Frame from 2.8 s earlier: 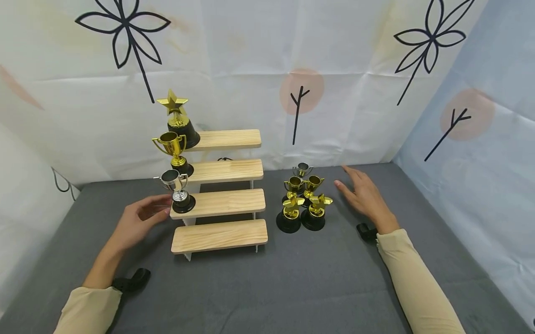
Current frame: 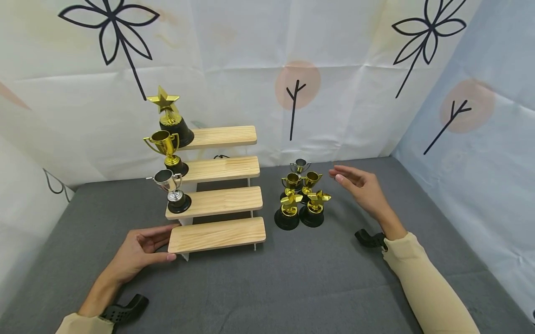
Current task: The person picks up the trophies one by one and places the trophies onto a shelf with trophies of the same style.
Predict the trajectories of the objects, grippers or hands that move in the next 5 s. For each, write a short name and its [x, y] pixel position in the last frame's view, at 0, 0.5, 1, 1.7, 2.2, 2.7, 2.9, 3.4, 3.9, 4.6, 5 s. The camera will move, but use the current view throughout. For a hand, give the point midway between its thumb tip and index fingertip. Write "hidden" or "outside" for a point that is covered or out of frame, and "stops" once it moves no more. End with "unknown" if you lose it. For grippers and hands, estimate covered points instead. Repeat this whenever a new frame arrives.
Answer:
gold star trophy with black base: [313, 209] [313, 209] [313, 209] [314, 208] [314, 208] [319, 202] [321, 200] [324, 197] [323, 194] [317, 170] [305, 156]
right hand: [335, 173] [330, 187] [321, 198] [315, 200] [316, 201] [323, 194] [326, 192] [331, 189] [330, 186] [324, 161] [311, 144]

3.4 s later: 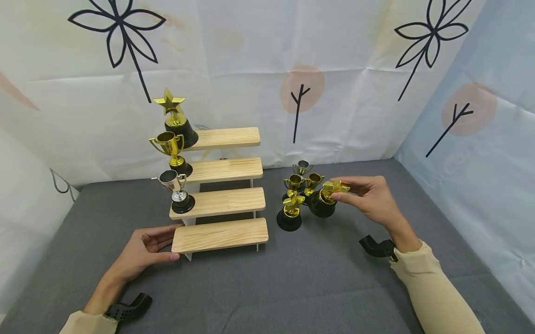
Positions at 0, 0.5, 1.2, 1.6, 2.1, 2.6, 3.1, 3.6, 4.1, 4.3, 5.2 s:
gold star trophy with black base: [326, 199] [325, 195] [320, 171] [308, 157] [291, 142] [271, 130] [255, 121] [239, 120] [231, 119] [230, 117] [227, 119]
right hand: [333, 190] [332, 187] [326, 162] [314, 145] [295, 128] [273, 113] [253, 103] [235, 101] [226, 99] [224, 98] [218, 101]

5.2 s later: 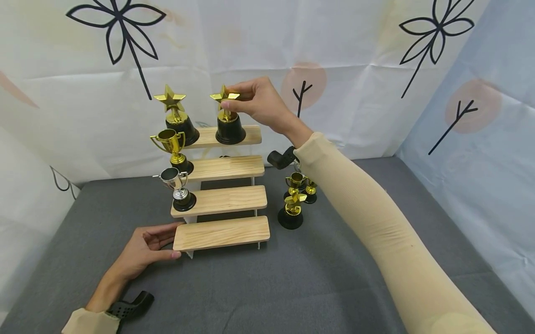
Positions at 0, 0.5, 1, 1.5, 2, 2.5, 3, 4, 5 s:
gold star trophy with black base: [228, 117] [222, 117] [216, 117] [213, 117] stops
right hand: [219, 98] [214, 97] [207, 98] [204, 98] [202, 98] [203, 98] [210, 97] [246, 104] [270, 142]

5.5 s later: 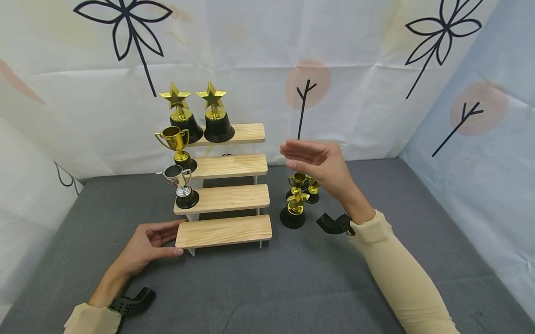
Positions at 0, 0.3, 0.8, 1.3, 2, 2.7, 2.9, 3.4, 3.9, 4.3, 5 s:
right hand: [287, 155] [291, 164] [302, 179] [308, 181] [300, 192] [293, 199] stops

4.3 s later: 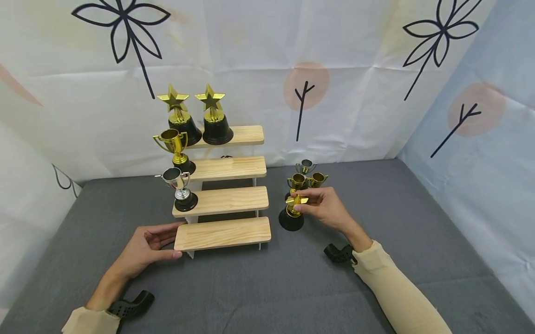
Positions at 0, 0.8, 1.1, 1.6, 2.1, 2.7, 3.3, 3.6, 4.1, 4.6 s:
gold star trophy with black base: [293, 212] [293, 212] [294, 213] [294, 210] [297, 204] [301, 186] [298, 165] [293, 155] [285, 142] [275, 127]
right hand: [292, 203] [292, 204] [292, 204] [293, 201] [298, 194] [305, 175] [299, 151] [294, 141] [284, 125] [273, 109]

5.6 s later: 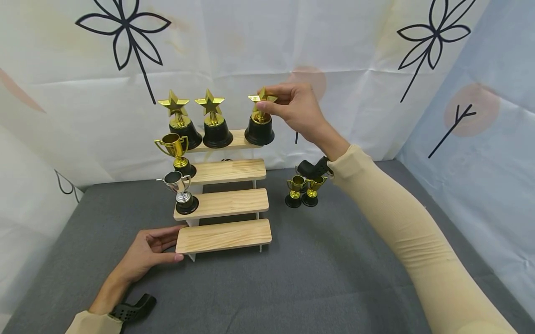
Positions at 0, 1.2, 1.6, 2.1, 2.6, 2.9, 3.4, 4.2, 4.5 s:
gold star trophy with black base: [261, 119] [252, 117] [250, 117] stops
right hand: [256, 100] [246, 99] [243, 99] [241, 99] [240, 99] [240, 98] [240, 98] [261, 97] [270, 105]

